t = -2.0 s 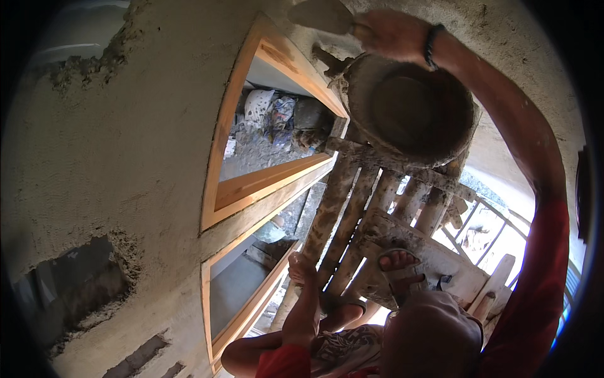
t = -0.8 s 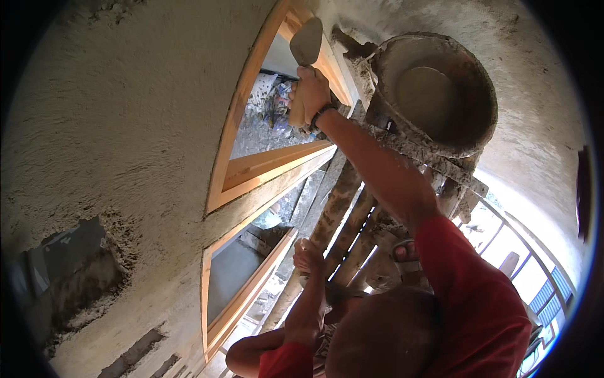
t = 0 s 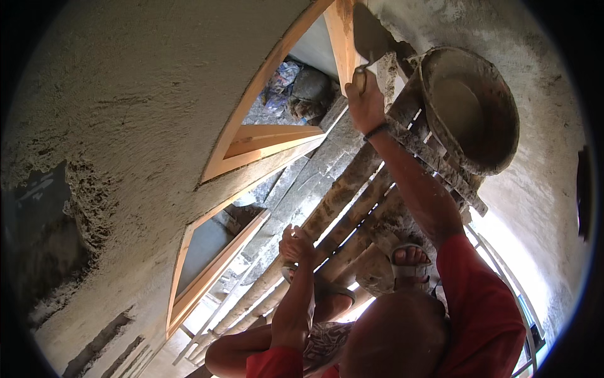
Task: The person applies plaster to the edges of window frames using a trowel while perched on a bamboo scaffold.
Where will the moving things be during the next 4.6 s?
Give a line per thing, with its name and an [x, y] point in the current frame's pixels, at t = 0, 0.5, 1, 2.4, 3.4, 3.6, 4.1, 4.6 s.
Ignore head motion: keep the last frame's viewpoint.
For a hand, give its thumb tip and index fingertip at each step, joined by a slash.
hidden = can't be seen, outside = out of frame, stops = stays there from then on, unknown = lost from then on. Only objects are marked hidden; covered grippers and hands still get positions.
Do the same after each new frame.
metal trowel with wooden handle: [368, 49] [381, 37] [373, 28] [376, 37] [380, 28] [382, 34] [376, 32] [367, 41]
right hand: [351, 84]/[359, 72] [371, 67]/[379, 59] [371, 71]/[379, 64] [380, 77]/[385, 68] [380, 66]/[388, 56] [381, 71]/[388, 60] [379, 64]/[383, 52] [376, 65]/[381, 58]

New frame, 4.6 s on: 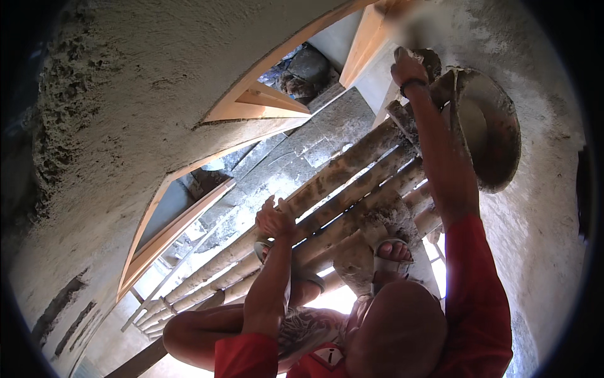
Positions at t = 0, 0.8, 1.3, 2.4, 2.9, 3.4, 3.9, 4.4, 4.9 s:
metal trowel with wooden handle: [401, 38] [417, 48] [392, 28] [382, 33] [374, 11] [382, 35] [410, 23] [399, 29] [416, 17]
left hand: [283, 200]/[276, 197] [280, 201]/[273, 199] [282, 202]/[275, 199] [271, 198]/[268, 203] [302, 192]/[277, 184] [302, 192]/[276, 182] [302, 196]/[278, 181] [303, 197]/[277, 181] [305, 200]/[279, 180]
right hand: [401, 62]/[407, 58] [397, 73]/[405, 66] [389, 51]/[395, 44] [381, 46]/[369, 50] [365, 28]/[356, 30] [369, 44]/[360, 48] [393, 27]/[384, 31] [389, 32]/[382, 35] [406, 24]/[397, 26]

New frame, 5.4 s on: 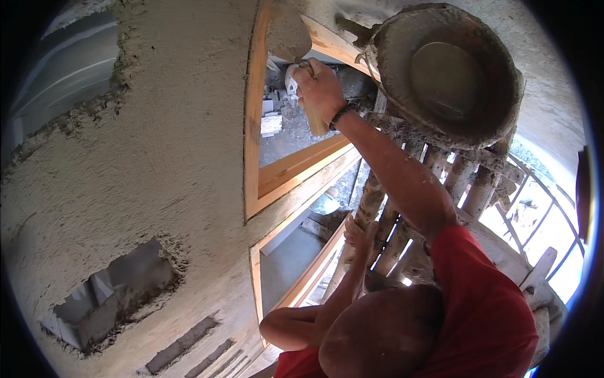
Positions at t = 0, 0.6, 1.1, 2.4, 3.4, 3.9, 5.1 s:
metal trowel with wooden handle: [292, 47] [323, 45] [361, 84] [313, 26] [310, 19] [319, 23] [316, 11]
right hand: [300, 69]/[303, 72] [320, 73]/[326, 73] [367, 158]/[368, 133] [311, 63]/[316, 60] [309, 69]/[312, 63] [318, 57]/[321, 54] [389, 45]/[360, 13]

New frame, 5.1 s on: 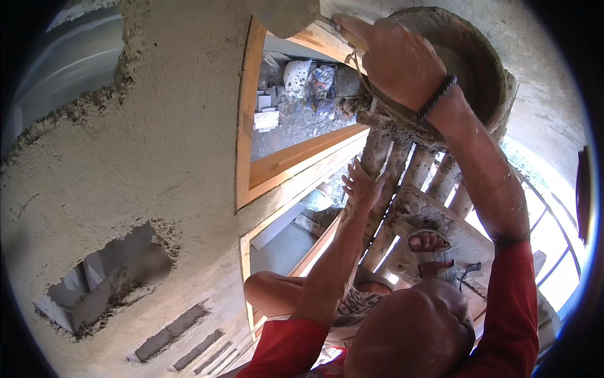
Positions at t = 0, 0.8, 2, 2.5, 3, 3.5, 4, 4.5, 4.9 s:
metal trowel with wooden handle: [302, 15] [297, 11] [321, 66] [300, 62] [310, 58] [308, 64] [287, 102] [296, 75] [292, 85]
right hand: [370, 47]/[344, 17] [352, 29]/[338, 11] [336, 123]/[332, 110] [309, 111]/[311, 94] [316, 88]/[324, 86] [310, 88]/[318, 84] [307, 115]/[313, 110] [306, 104]/[311, 100] [308, 118]/[313, 115]

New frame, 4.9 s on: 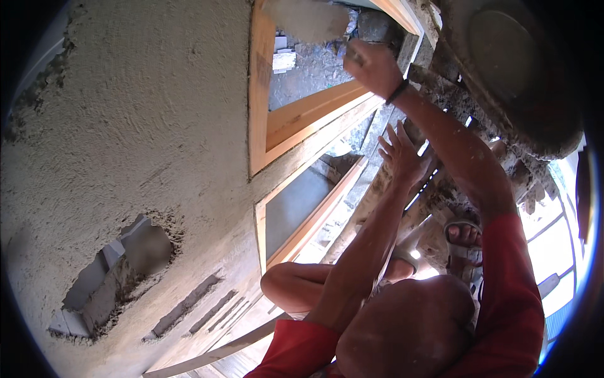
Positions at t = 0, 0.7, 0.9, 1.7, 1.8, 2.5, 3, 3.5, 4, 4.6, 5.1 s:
metal trowel with wooden handle: [323, 23] [314, 71] [312, 78] [315, 83] [313, 82] [302, 124] [322, 91] outside outside outside hidden
left hand: [434, 153]/[395, 121] [431, 154]/[399, 122] [430, 157]/[400, 121] [432, 157]/[402, 123] [432, 156]/[402, 124] [429, 147]/[394, 120] stops
right hand: [344, 65]/[349, 63] [341, 87]/[347, 83] [340, 92]/[347, 88] [338, 101]/[343, 97] [338, 101]/[343, 98] [331, 135]/[335, 130] [339, 136]/[347, 128] [372, 19]/[382, 8] outside outside outside

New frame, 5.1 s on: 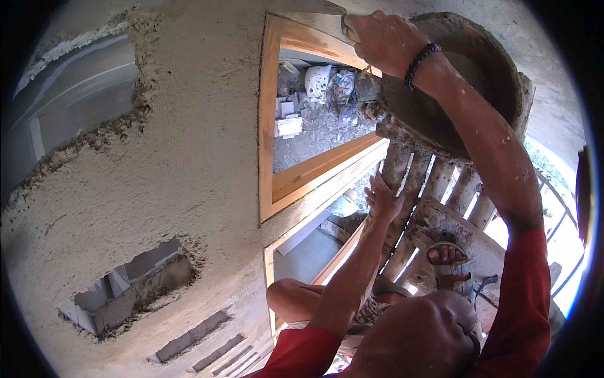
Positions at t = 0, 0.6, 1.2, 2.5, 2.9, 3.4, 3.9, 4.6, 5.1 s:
metal trowel with wooden handle: [323, 9] [348, 19] [344, 18] [315, 51] [314, 61] [317, 55] [308, 44] [316, 47] [300, 87]
right hand: [365, 40]/[358, 27] [381, 42]/[373, 30] [370, 52]/[361, 39] [324, 87]/[330, 84] [326, 96]/[332, 91] [323, 91]/[328, 89] [317, 75]/[320, 76] [322, 84]/[325, 78] [325, 108]/[327, 104]

